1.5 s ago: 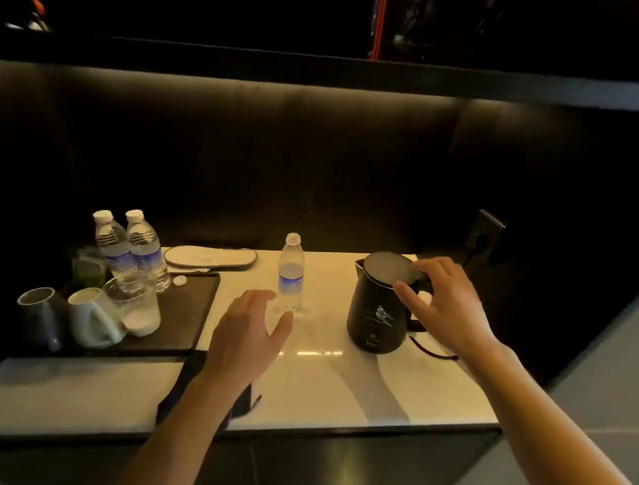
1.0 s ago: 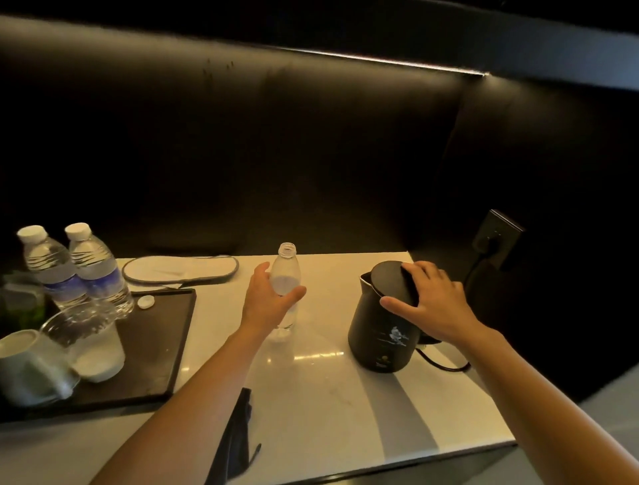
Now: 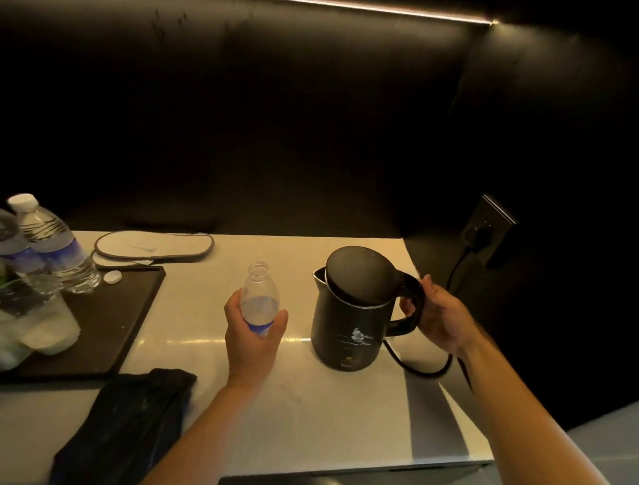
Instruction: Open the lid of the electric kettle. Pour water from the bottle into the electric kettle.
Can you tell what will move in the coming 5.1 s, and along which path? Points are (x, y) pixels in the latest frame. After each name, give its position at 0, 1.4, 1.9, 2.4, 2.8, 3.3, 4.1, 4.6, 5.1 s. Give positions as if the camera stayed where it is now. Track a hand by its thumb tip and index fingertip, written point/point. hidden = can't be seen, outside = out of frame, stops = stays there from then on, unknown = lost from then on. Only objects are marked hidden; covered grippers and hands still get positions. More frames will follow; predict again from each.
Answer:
uncapped clear water bottle with blue label: (260, 308) (288, 289) (276, 273) (280, 259) (281, 249) (292, 239) (293, 246) (261, 271) (243, 284)
left hand: (285, 311)/(244, 287) (309, 295)/(297, 252) (308, 289)/(314, 248) (314, 282)/(318, 243) (313, 276)/(318, 240) (323, 268)/(326, 233) (316, 277)/(326, 240) (281, 286)/(265, 254) (266, 289)/(234, 261)
right hand: (421, 277)/(400, 291) (412, 268)/(400, 241) (409, 268)/(401, 243) (410, 267)/(400, 243) (408, 267)/(400, 242) (407, 266)/(402, 242) (406, 266)/(403, 241) (406, 267)/(400, 244) (409, 268)/(397, 248)

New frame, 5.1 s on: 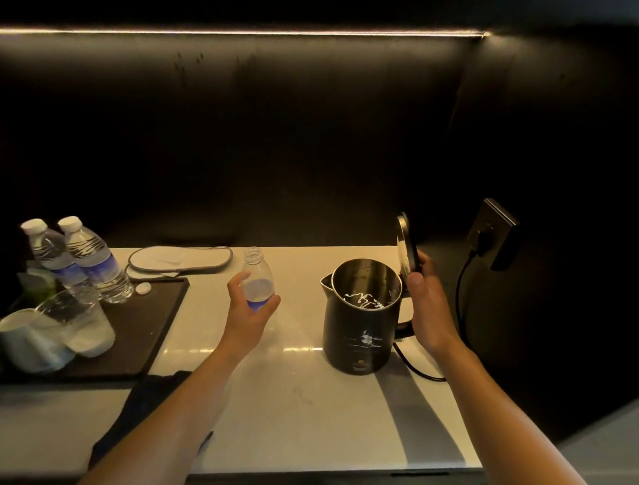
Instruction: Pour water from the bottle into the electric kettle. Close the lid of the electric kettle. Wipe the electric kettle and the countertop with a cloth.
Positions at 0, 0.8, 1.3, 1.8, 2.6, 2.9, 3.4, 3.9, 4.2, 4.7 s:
dark cloth: (142, 412) (142, 412) (142, 412) (141, 429) (284, 346) (293, 309) (282, 305) (277, 321) (264, 304) (273, 314)
left hand: (278, 296)/(249, 270) (333, 304)/(339, 294) (330, 305)/(337, 292) (207, 386)/(181, 373) (289, 324)/(288, 305) (341, 310)/(325, 285) (334, 311)/(317, 285) (316, 310)/(323, 296) (347, 310)/(328, 287) (320, 299)/(326, 287)
right hand: (409, 271)/(400, 253) (379, 277)/(384, 249) (361, 294)/(378, 259) (348, 290)/(373, 259) (351, 284)/(388, 263) (355, 285)/(384, 264) (355, 283)/(385, 262) (361, 280)/(378, 260) (364, 270)/(366, 251) (370, 263)/(359, 250)

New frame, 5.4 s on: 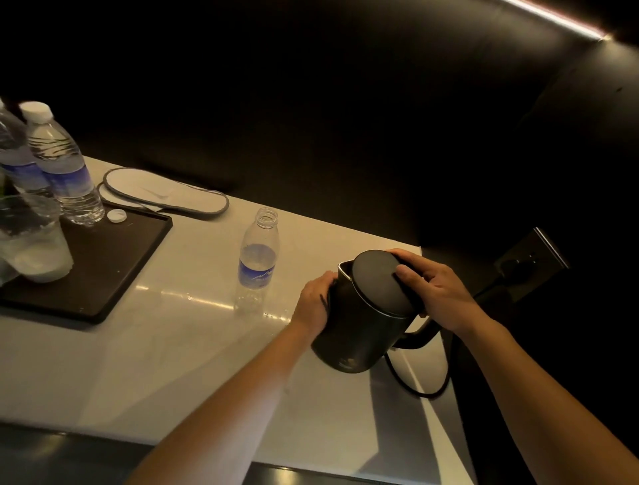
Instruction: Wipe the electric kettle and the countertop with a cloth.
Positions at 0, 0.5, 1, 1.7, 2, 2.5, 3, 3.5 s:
black electric kettle: (365, 311) (366, 312) (367, 311) (383, 310) (379, 309) (368, 312) stops
dark cloth: (324, 303) (313, 322) (310, 325) (333, 316) (334, 282) (312, 305) (151, 375) (153, 355)
left hand: (332, 274)/(351, 284) (324, 289)/(340, 280) (317, 310)/(322, 290) (362, 301)/(343, 269) (340, 286)/(340, 261) (315, 309)/(325, 296) (219, 342)/(218, 319) (172, 358)/(171, 319)
right hand: (397, 262)/(387, 246) (400, 267)/(395, 250) (405, 283)/(414, 269) (405, 290)/(421, 275) (402, 291)/(419, 275) (404, 288)/(413, 269) (414, 277)/(410, 258) (440, 274)/(427, 271)

